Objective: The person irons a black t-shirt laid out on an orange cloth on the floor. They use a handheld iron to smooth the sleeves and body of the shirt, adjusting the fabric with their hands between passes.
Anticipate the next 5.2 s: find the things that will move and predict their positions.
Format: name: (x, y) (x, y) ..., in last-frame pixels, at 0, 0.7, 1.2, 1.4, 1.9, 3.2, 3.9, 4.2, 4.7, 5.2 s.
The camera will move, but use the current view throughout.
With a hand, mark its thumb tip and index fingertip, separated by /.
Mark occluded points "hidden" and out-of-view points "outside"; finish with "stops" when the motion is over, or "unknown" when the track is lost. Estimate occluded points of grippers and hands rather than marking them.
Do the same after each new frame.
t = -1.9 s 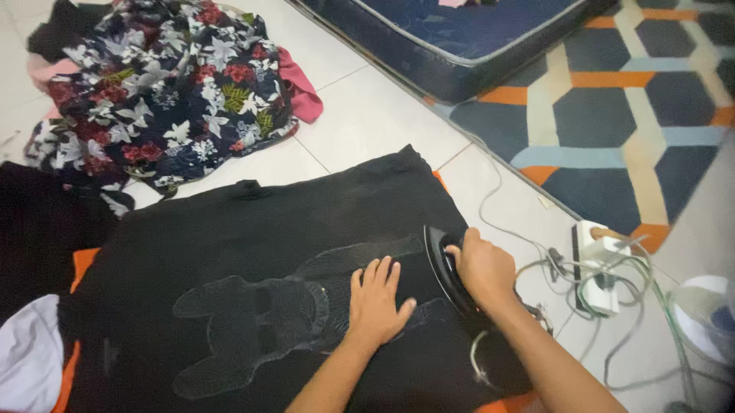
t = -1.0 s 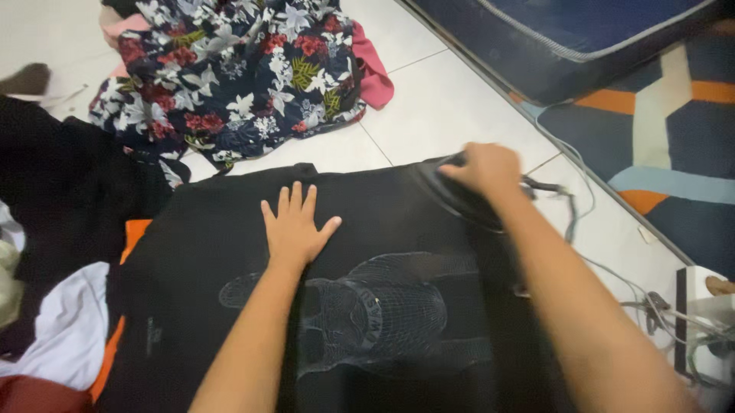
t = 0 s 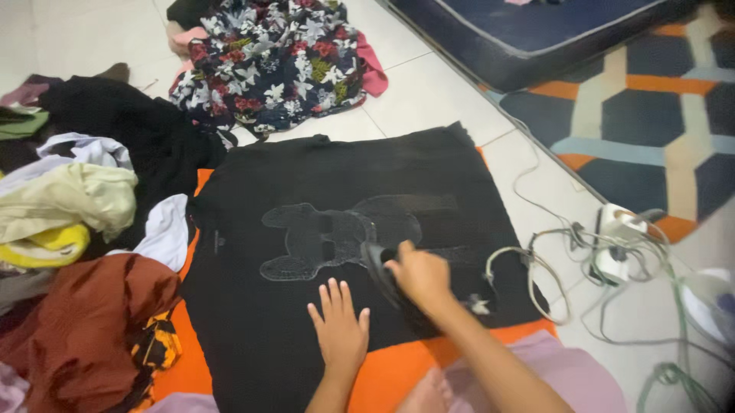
black clothes iron: (397, 285) (523, 279) (549, 230) (555, 238) (581, 252) (587, 263) stops
black printed t-shirt: (350, 247) (350, 247) (350, 247) (350, 247) (350, 247) (363, 236) (364, 198) (343, 211) (357, 198) (357, 261)
left hand: (367, 308)/(342, 279) (372, 337)/(351, 301) (360, 341)/(342, 304) (357, 339)/(339, 303) (358, 378)/(345, 323) (216, 293)/(231, 295) (198, 259)/(195, 256) (198, 270)/(196, 274) (173, 246)/(176, 248) (179, 351)/(174, 340)
right hand: (387, 263)/(408, 258) (526, 254)/(550, 257) (578, 240)/(591, 240) (580, 250)/(595, 252) (586, 276)/(600, 283) (538, 246)/(530, 248) (504, 241)/(506, 242) (503, 221)/(497, 233) (536, 210)/(544, 207) (472, 292)/(477, 274)

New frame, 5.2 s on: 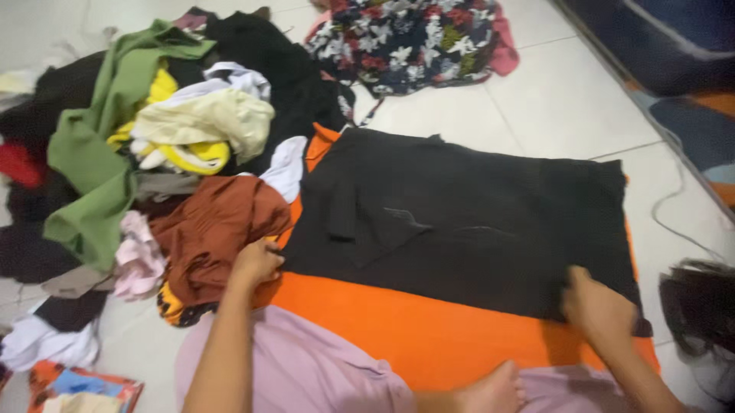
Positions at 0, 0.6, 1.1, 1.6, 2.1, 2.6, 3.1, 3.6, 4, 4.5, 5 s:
black clothes iron: (701, 312) (701, 312) (701, 312) (701, 312) (716, 298) (711, 282) (570, 281) (593, 293) (605, 268) (621, 275) (557, 282)
black printed t-shirt: (459, 227) (450, 217) (441, 205) (476, 211) stops
left hand: (282, 259)/(278, 250) (293, 247)/(286, 244) (321, 232)/(310, 207) (478, 261)/(473, 228) (463, 262)/(452, 229) (482, 271)/(479, 238) (539, 279)/(527, 239) (546, 291)/(536, 244) (545, 291)/(536, 244) (537, 296)/(530, 250) (470, 270)/(463, 235)
right hand: (567, 292)/(577, 277) (409, 169)/(408, 161) (583, 248)/(573, 234) (493, 261)/(504, 230) (664, 297)/(669, 305) outside (578, 258)/(604, 270) (611, 263)/(634, 278) (630, 231)/(650, 245) (640, 244)/(672, 255) (559, 259)/(587, 267)

